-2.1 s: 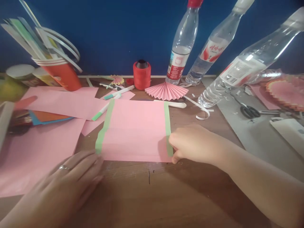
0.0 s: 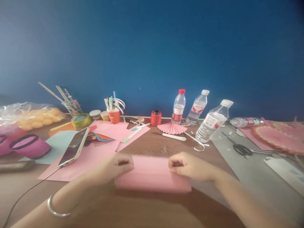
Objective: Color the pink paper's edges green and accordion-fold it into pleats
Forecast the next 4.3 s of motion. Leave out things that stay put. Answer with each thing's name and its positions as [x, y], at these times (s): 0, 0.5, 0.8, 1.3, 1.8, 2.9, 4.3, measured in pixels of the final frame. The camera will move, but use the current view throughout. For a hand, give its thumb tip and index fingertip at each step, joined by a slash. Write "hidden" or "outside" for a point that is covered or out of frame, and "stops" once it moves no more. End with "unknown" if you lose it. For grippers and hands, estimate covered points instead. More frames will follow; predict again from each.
pink paper with green edges: [152, 174] [156, 187] [158, 183] [159, 188] [160, 192] [160, 192] [158, 141]
left hand: [133, 166]/[127, 175] [146, 156]/[149, 156] [148, 154]/[150, 158] [141, 164]/[146, 167] [143, 172]/[150, 165] [135, 174]/[141, 162] [138, 141]/[141, 145]
right hand: [174, 172]/[177, 174] [171, 157]/[171, 159] [167, 155]/[167, 156] [167, 158]/[168, 164] [157, 164]/[150, 161] [171, 161]/[169, 164] [178, 140]/[178, 145]

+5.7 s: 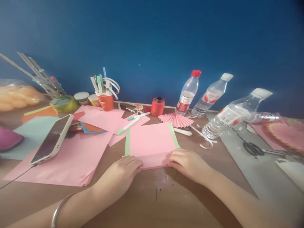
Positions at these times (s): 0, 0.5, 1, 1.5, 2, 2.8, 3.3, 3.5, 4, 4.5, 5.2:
left hand: [137, 167]/[140, 172] [134, 166]/[142, 171] [135, 166]/[141, 170] [133, 166]/[145, 167] [138, 177]/[148, 173] [142, 192]/[147, 177] [138, 188]/[146, 173] [133, 189]/[142, 173] [130, 171]/[142, 167] [126, 174]/[145, 165] [125, 171]/[143, 166]
right hand: [170, 162]/[171, 166] [173, 161]/[179, 164] [174, 159]/[182, 161] [175, 160]/[182, 161] [165, 173]/[153, 167] [166, 172]/[154, 167] [164, 171]/[155, 168] [170, 166]/[163, 166] [174, 164]/[170, 165] [173, 164]/[170, 163] [182, 160]/[187, 161]

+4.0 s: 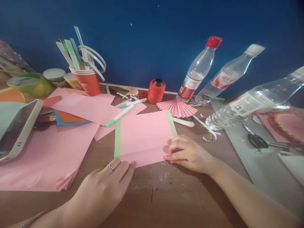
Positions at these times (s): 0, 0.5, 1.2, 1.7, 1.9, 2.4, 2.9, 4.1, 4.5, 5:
pink paper with green edges: [145, 138] [145, 137] [146, 137] [146, 140] [147, 140] [146, 143] [147, 140] [159, 197] stops
left hand: [119, 173]/[134, 165] [116, 174]/[139, 162] [113, 172]/[136, 163] [113, 173]/[132, 164] [107, 180]/[131, 167] [102, 182]/[115, 176] [133, 165]/[132, 168] [134, 165]/[141, 167] [130, 174]/[140, 167] [129, 160]/[135, 162]
right hand: [172, 161]/[167, 161] [171, 161]/[167, 160] [181, 156]/[186, 156] [181, 153]/[169, 148] [167, 197]/[151, 160] [179, 158]/[176, 161] [168, 161]/[163, 161] [169, 159]/[169, 163] [167, 163]/[169, 165] [191, 156]/[190, 158]

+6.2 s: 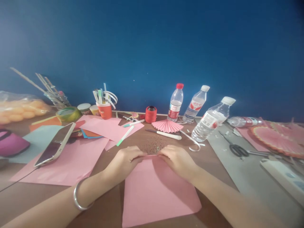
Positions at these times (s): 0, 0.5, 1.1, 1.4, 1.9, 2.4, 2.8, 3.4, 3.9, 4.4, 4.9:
pink paper with green edges: [157, 187] [150, 169] [147, 150] [146, 151] [147, 152] [154, 150] stops
left hand: [144, 156]/[148, 157] [134, 145]/[138, 145] [127, 166]/[129, 172] [134, 170]/[136, 174] [131, 174]/[142, 174] [128, 168]/[138, 170] [128, 167]/[139, 167] [121, 172]/[133, 168] [142, 184]/[148, 165] [139, 187]/[149, 168] [139, 185]/[146, 169]
right hand: [161, 155]/[159, 158] [172, 145]/[170, 147] [172, 164]/[172, 167] [162, 170]/[161, 169] [154, 171]/[147, 173] [159, 171]/[156, 174] [158, 170]/[151, 170] [158, 171]/[153, 173] [158, 172]/[153, 172] [161, 168]/[150, 165] [162, 173]/[161, 176]

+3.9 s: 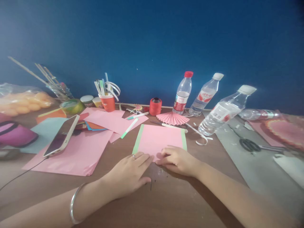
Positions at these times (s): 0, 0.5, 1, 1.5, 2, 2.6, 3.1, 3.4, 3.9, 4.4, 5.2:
left hand: [147, 176]/[153, 158] [144, 179]/[154, 161] [144, 176]/[151, 161] [147, 174]/[154, 162] [135, 161]/[137, 162] [135, 159]/[135, 167] [139, 162]/[144, 168] [139, 159]/[146, 165] [139, 162]/[150, 164] [141, 159]/[152, 159] [131, 175]/[141, 161]
right hand: [162, 165]/[157, 165] [166, 161]/[155, 158] [167, 166]/[166, 169] [178, 165]/[180, 170] unknown

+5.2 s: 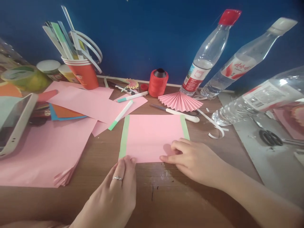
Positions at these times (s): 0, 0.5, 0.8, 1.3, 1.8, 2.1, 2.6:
left hand: [123, 184]/[136, 163] [107, 180]/[115, 165] [126, 190]/[144, 170] [132, 172]/[146, 162] [125, 170]/[138, 162] [134, 162]/[138, 161] [131, 154]/[133, 156]
right hand: [177, 158]/[162, 160] [176, 162]/[162, 161] [174, 166]/[167, 164] [163, 179]/[155, 162] [200, 167]/[188, 161] [189, 166]/[190, 163] [169, 153]/[168, 154]

